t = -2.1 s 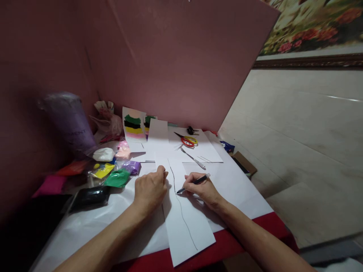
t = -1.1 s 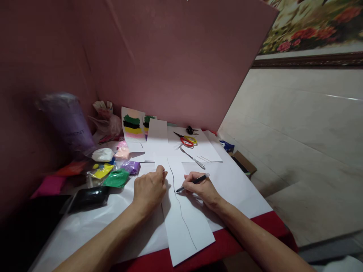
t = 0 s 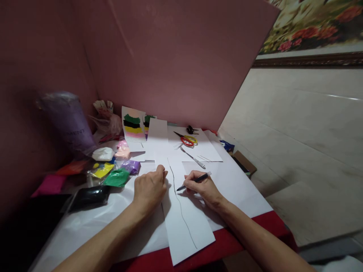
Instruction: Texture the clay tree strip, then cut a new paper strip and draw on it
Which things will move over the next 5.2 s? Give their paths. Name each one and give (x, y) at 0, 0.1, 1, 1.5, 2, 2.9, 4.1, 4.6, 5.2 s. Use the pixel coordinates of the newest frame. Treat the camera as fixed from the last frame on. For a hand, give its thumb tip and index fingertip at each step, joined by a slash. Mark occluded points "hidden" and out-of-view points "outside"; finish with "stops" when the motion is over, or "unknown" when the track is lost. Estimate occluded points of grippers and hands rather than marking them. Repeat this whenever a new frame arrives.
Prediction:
black marker pen: (194, 181) (195, 180) (196, 190) stops
right hand: (185, 183)/(189, 187) (185, 182)/(189, 188) (186, 189)/(188, 194) stops

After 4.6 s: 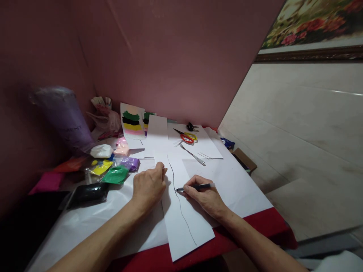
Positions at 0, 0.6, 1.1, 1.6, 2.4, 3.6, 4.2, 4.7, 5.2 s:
black marker pen: (195, 187) (196, 188) (199, 186) (197, 189) (199, 191) (203, 195) stops
right hand: (184, 187)/(187, 192) (185, 187)/(188, 191) (188, 186)/(191, 190) (186, 189)/(190, 194) (188, 192)/(192, 196) (190, 191)/(195, 197) (189, 193)/(193, 198) stops

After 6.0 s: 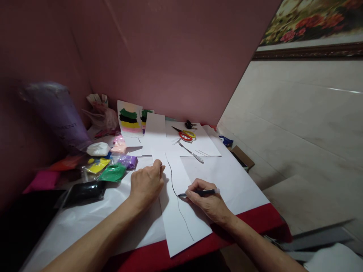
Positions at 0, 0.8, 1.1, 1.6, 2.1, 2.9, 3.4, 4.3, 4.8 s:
right hand: (187, 193)/(191, 197) (188, 194)/(192, 199) (188, 195)/(192, 200) (189, 197)/(193, 202) (189, 199)/(194, 203) (191, 201)/(196, 207) (188, 196)/(192, 200) stops

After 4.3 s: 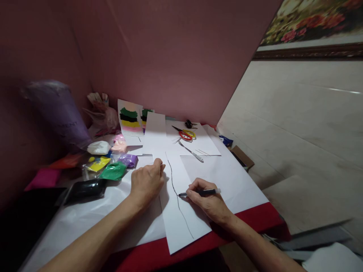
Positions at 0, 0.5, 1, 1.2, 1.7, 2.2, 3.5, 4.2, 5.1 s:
black marker pen: (199, 193) (200, 194) (200, 195) (200, 196) (200, 198) (201, 200) (205, 207) stops
right hand: (187, 192)/(191, 197) (188, 194)/(191, 199) (188, 196)/(192, 200) (189, 197)/(192, 202) (190, 200)/(194, 205) (191, 201)/(196, 207) (191, 205)/(195, 211) stops

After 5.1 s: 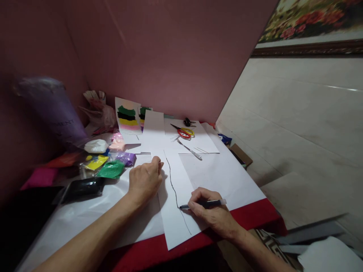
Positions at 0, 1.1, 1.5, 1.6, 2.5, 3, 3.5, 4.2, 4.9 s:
black marker pen: (202, 205) (205, 207) (207, 209) (207, 210) (210, 215) (212, 218) (214, 223) (218, 227) (219, 226)
right hand: (189, 203)/(193, 210) (192, 205)/(199, 212) (194, 208)/(200, 215) (194, 208)/(200, 216) (198, 214)/(204, 221) (199, 217)/(204, 225) (201, 221)/(207, 229) (204, 226)/(210, 235) (206, 225)/(213, 234)

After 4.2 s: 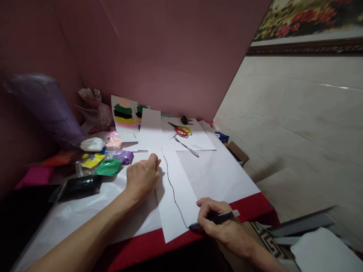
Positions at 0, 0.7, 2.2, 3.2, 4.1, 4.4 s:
black marker pen: (214, 220) (214, 219) (211, 216) (208, 209) (204, 204) (204, 204)
right hand: (200, 219)/(206, 228) (202, 218)/(208, 226) (198, 215)/(204, 222) (195, 209)/(201, 215) (191, 205)/(198, 210) (190, 204)/(197, 209)

